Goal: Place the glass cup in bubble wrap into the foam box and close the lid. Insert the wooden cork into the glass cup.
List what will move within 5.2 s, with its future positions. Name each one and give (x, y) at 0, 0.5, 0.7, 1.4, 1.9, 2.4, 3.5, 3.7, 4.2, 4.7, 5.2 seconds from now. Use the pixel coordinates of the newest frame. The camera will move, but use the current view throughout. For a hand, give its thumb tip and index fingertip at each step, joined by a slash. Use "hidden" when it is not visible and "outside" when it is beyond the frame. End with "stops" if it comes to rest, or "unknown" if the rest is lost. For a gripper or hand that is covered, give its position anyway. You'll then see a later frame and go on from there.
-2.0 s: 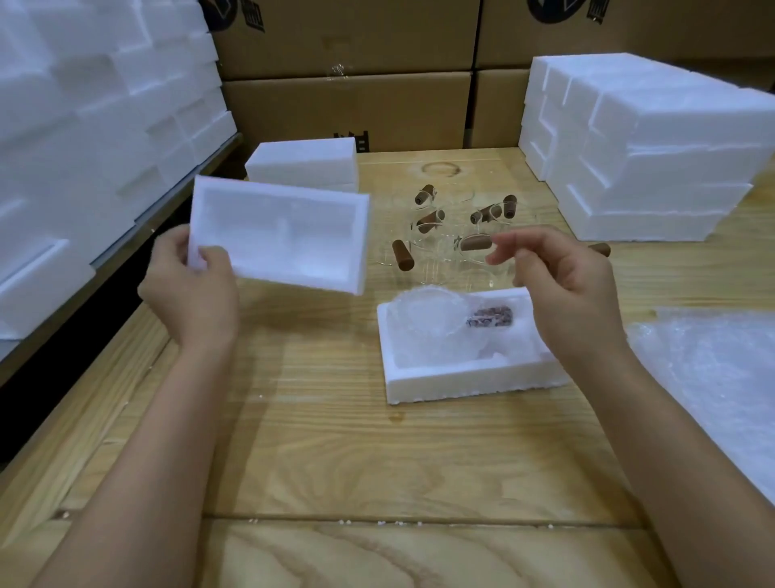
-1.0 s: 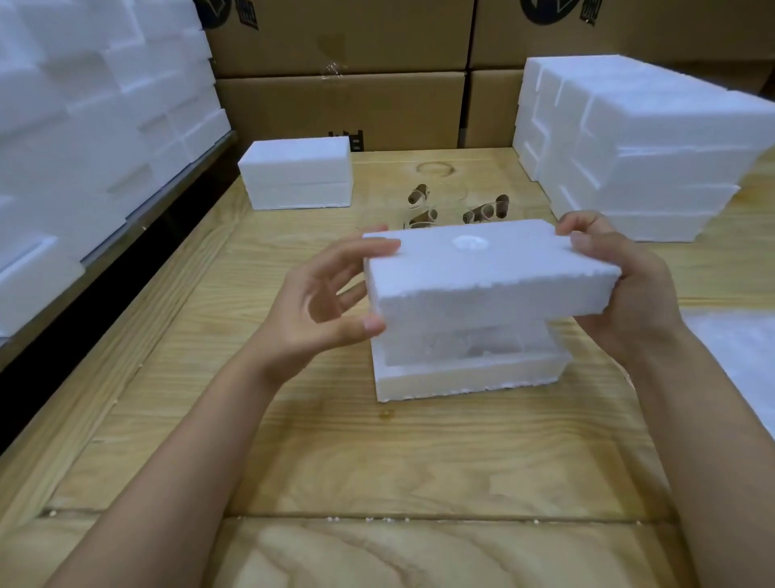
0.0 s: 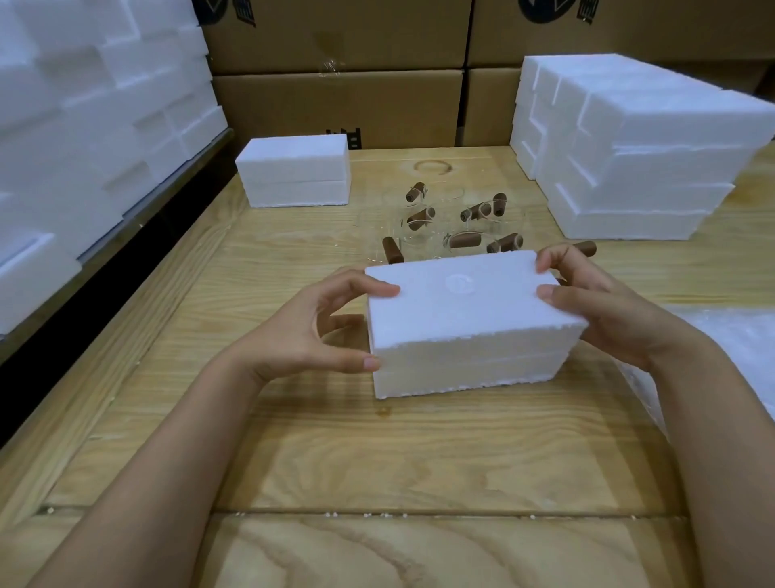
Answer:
white foam box lid: (470, 308) (446, 297) (446, 298) (447, 278) (442, 261) (308, 95) (287, 103) stops
white foam box base: (470, 371) (445, 363) (446, 364) (439, 333) (435, 319) (311, 154) (291, 143) stops
glass cup with wooden handle: (481, 249) (481, 249) (481, 249) (481, 249) (481, 249) (481, 249) (481, 249) (481, 249) (481, 249) (481, 249) (450, 282)
left hand: (379, 366)/(399, 300) (374, 371)/(384, 278) (378, 363)/(379, 277) (354, 309)/(369, 244) (344, 289)/(357, 223) (239, 95)/(235, 74) (231, 97)/(199, 100) (225, 90)/(186, 85) (397, 242)/(381, 219) (397, 259)/(397, 244) (457, 307)/(424, 234)
right hand: (545, 292)/(539, 270) (506, 293)/(506, 250) (530, 320)/(495, 249) (521, 337)/(490, 253) (518, 318)/(483, 243) (350, 142)/(370, 63) (325, 147)/(352, 60) (341, 117)/(382, 33) (567, 221)/(565, 204) (476, 269)/(487, 251) (442, 292)/(441, 285)

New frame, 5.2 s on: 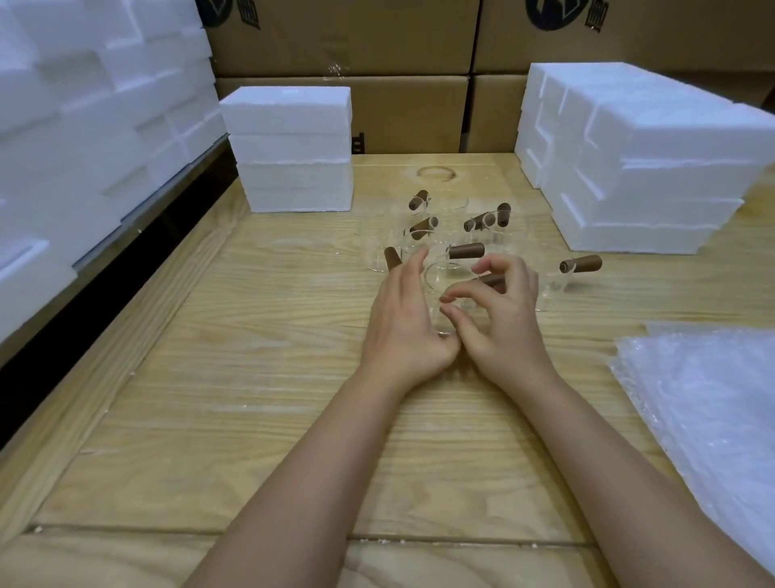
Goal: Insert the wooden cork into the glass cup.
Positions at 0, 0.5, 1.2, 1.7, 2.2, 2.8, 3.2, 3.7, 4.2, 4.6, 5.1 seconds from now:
glass cup with wooden handle: (452, 296) (456, 284) (470, 294) (455, 286) (454, 287) (468, 299) (449, 278) (462, 282) (460, 289) (467, 297) (445, 276)
left hand: (459, 321)/(426, 246) (483, 311)/(442, 244) (473, 325)/(469, 250) (458, 316)/(448, 251) (476, 315)/(454, 246) (465, 321)/(459, 256) (477, 304)/(444, 241) (478, 310)/(443, 216) (477, 309)/(446, 240) (475, 319)/(447, 245) (477, 301)/(440, 238)
right hand: (444, 306)/(443, 299) (510, 259)/(500, 260) (467, 253)/(513, 267) (427, 311)/(482, 264) (479, 273)/(491, 275) (450, 278)/(487, 277) (509, 256)/(498, 255) (513, 246)/(499, 271) (482, 245)/(476, 268) (434, 281)/(480, 266) (435, 305)/(462, 261)

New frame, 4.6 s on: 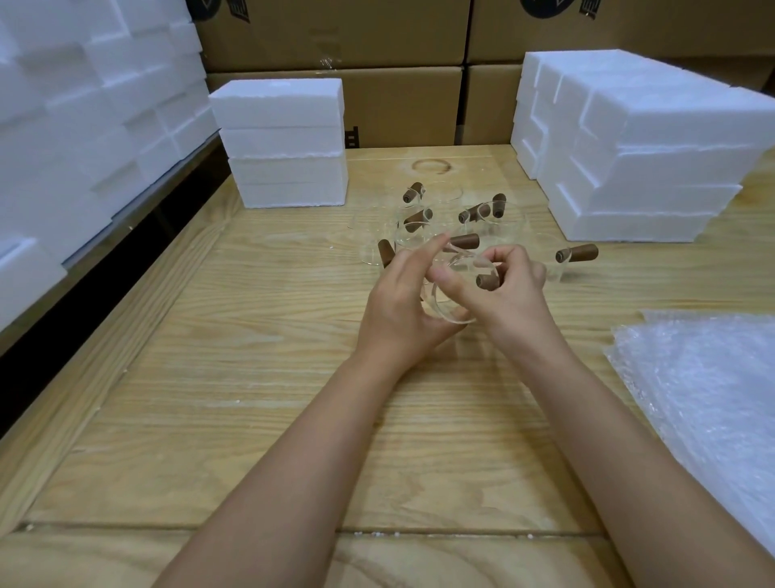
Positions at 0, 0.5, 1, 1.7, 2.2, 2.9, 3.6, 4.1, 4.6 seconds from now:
glass cup with wooden handle: (461, 287) (439, 267) (438, 268) (449, 275) (448, 274) (458, 261) (439, 247) (438, 238) (453, 241)
left hand: (470, 310)/(441, 235) (472, 292)/(433, 229) (471, 290)/(432, 224) (462, 297)/(438, 236) (468, 300)/(434, 231) (411, 230)/(454, 259) (408, 239)/(441, 241) (425, 234)/(444, 241) (438, 244)/(450, 235)
right hand: (427, 271)/(473, 256) (429, 296)/(456, 251) (462, 248)/(462, 259) (413, 275)/(470, 262) (515, 244)/(489, 260) (540, 231)/(526, 243) (421, 271)/(469, 254) (462, 251)/(456, 244) (436, 260)/(486, 242)

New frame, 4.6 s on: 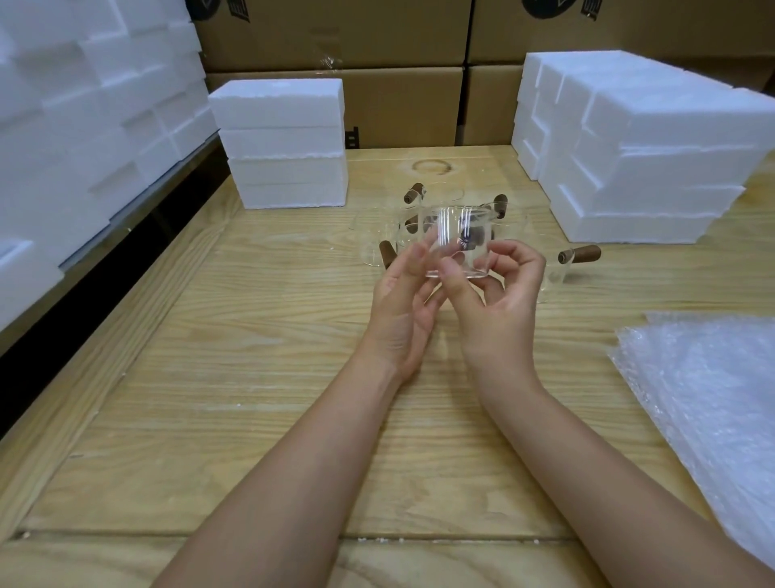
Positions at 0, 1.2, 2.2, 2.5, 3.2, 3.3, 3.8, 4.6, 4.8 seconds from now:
glass cup with wooden handle: (458, 242) (470, 232) (460, 249) (451, 255) (461, 266) (463, 266) (464, 276) (445, 264) (444, 267)
left hand: (443, 246)/(453, 236) (449, 241)/(452, 240) (443, 240)/(462, 243) (435, 248)/(447, 242) (492, 287)/(435, 246) (493, 290)/(441, 242) (489, 281)/(450, 255) (449, 255)/(455, 248) (473, 272)/(433, 233)
right hand: (440, 261)/(491, 244) (497, 232)/(474, 222) (481, 241)/(460, 233) (499, 238)/(485, 221) (538, 253)/(511, 267) (527, 269)/(520, 281) (506, 242)/(524, 270) (482, 249)/(455, 246) (529, 239)/(488, 250)

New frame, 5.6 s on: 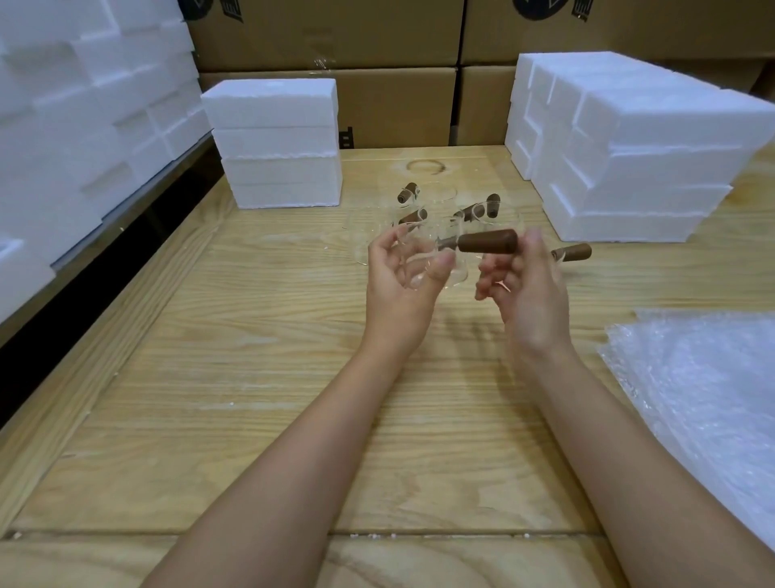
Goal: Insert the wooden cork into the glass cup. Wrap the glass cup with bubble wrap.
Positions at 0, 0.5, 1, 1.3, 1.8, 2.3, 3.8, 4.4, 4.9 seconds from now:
glass cup with wooden handle: (431, 255) (450, 255) (450, 266) (454, 266) (462, 281) (457, 269) (450, 294) (442, 308) (435, 307)
bubble wrap bag: (705, 399) (705, 399) (705, 399) (705, 399) (705, 399) (705, 399) (705, 399) (705, 399) (649, 297)
left hand: (448, 255)/(412, 230) (434, 243)/(430, 229) (469, 279)/(428, 232) (481, 295)/(440, 229) (475, 302)/(448, 239) (485, 308)/(446, 235) (486, 327)/(434, 282) (474, 340)/(426, 293) (478, 300)/(417, 241)
right hand: (529, 223)/(483, 237) (464, 246)/(481, 218) (485, 242)/(464, 239) (495, 244)/(472, 257) (500, 258)/(504, 268) (498, 256)/(494, 262) (493, 261)/(491, 276) (524, 229)/(524, 230) unknown

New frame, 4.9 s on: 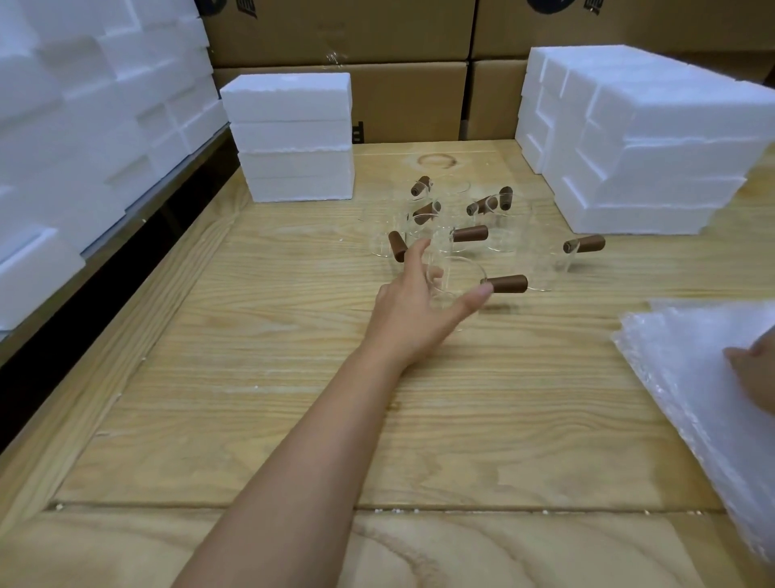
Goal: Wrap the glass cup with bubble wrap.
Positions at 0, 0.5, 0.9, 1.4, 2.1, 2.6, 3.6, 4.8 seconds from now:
glass cup with wooden handle: (455, 291) (455, 291) (455, 291) (455, 291) (452, 294) (481, 262) (440, 240) (476, 236)
bubble wrap bag: (673, 288) (619, 193) (466, 244) (483, 240) (397, 221) (377, 231) (423, 236) (492, 204)
left hand: (495, 288)/(433, 232) (424, 247)/(417, 239) (401, 238)/(348, 214) (434, 190)/(421, 181) (352, 150)/(347, 144) (316, 148)/(305, 162) (401, 183)/(393, 194) (323, 163)/(319, 154)

